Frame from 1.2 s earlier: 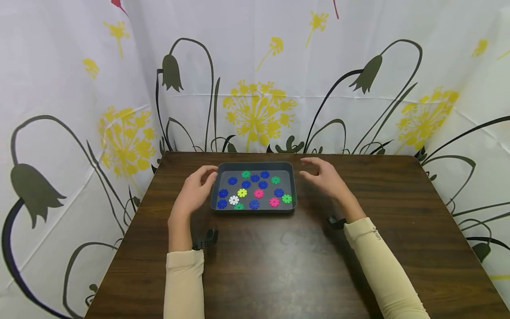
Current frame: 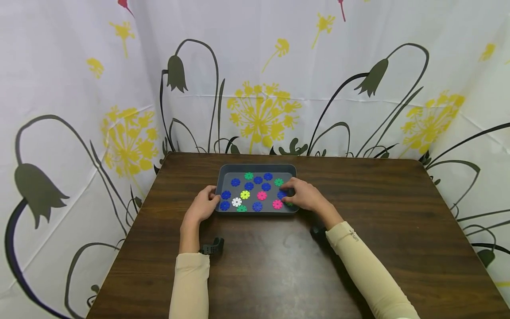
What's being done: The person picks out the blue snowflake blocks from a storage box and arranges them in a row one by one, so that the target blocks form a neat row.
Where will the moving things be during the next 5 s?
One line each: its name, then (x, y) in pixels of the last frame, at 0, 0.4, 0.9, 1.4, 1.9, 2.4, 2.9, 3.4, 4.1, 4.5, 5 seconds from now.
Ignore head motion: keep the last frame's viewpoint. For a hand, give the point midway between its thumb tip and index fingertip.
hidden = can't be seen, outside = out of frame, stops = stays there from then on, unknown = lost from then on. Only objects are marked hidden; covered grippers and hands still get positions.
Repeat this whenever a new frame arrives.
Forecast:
blue snowflake block: (281, 195) (281, 195) (283, 195) (283, 195) (285, 195) (289, 187) (306, 179) (312, 177) (311, 181) stops
right hand: (270, 194) (271, 194) (273, 194) (273, 195) (276, 191) (282, 183) (299, 176) (306, 175) (308, 174) (298, 172) (271, 182)

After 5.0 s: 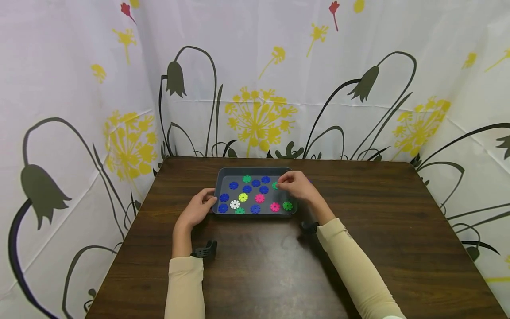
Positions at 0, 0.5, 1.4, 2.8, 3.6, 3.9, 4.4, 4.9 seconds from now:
blue snowflake block: (255, 209) (255, 209) (256, 209) (276, 188) (313, 171) (319, 174) (317, 181) (316, 182)
right hand: (268, 185) (248, 204) (247, 208) (269, 186) (307, 170) (314, 172) (311, 179) (310, 179)

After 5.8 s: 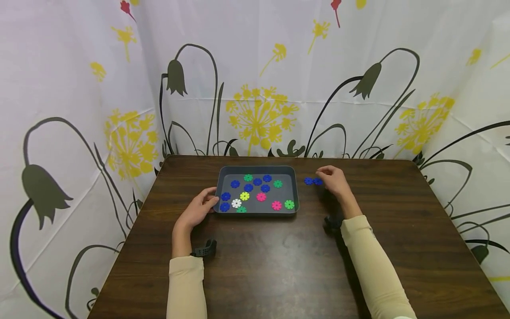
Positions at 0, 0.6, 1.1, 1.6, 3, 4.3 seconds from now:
blue snowflake block: (265, 188) (265, 188) (265, 188) (265, 188) (264, 189) (280, 181)
right hand: (306, 171) (278, 176) (259, 183) (256, 186) (257, 187) (274, 180)

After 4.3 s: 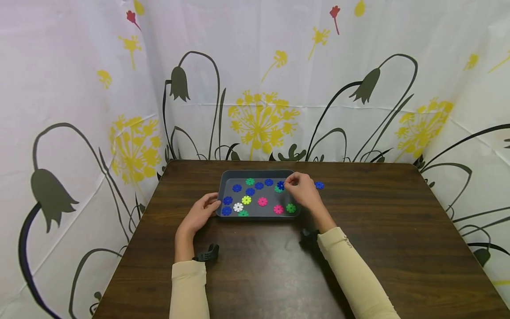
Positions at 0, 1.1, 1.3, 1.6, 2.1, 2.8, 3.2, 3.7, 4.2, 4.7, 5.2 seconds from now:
blue snowflake block: (281, 185) (312, 176) (318, 177) (327, 178) (329, 184) stops
right hand: (275, 184) (306, 176) (313, 177) (320, 179) (322, 183) (322, 184) (322, 183) (319, 183) (296, 177) (274, 175) (264, 174)

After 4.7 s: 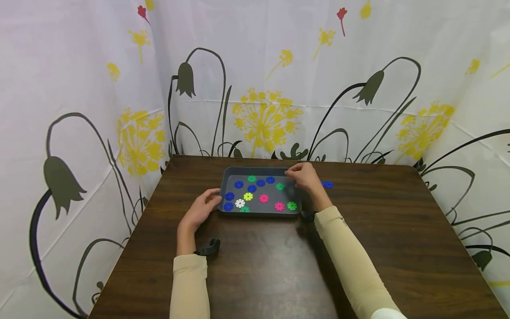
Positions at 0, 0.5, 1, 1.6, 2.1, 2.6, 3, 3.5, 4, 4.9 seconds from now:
blue snowflake block: (270, 180) (270, 180) (270, 180) (270, 180) (268, 181) (268, 182) (269, 184) (269, 183) (274, 179) (300, 176)
right hand: (276, 173) (266, 172) (263, 177) (262, 180) (260, 181) (261, 183) (263, 182) (264, 183) (268, 179) (295, 175)

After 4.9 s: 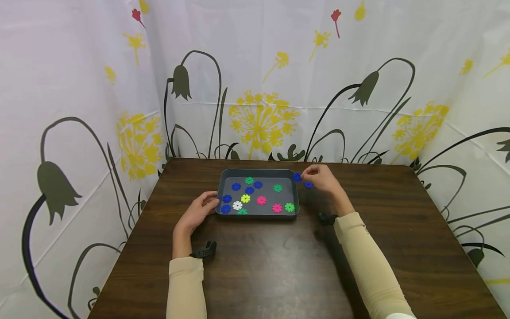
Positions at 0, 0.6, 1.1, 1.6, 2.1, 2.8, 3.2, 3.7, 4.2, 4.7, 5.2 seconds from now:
blue snowflake block: (297, 177) (320, 179) (335, 182) (336, 185) stops
right hand: (292, 177) (313, 178) (329, 181) (329, 185) (328, 184) (330, 182) (323, 179) (302, 176) (281, 171) (264, 172) (254, 177)

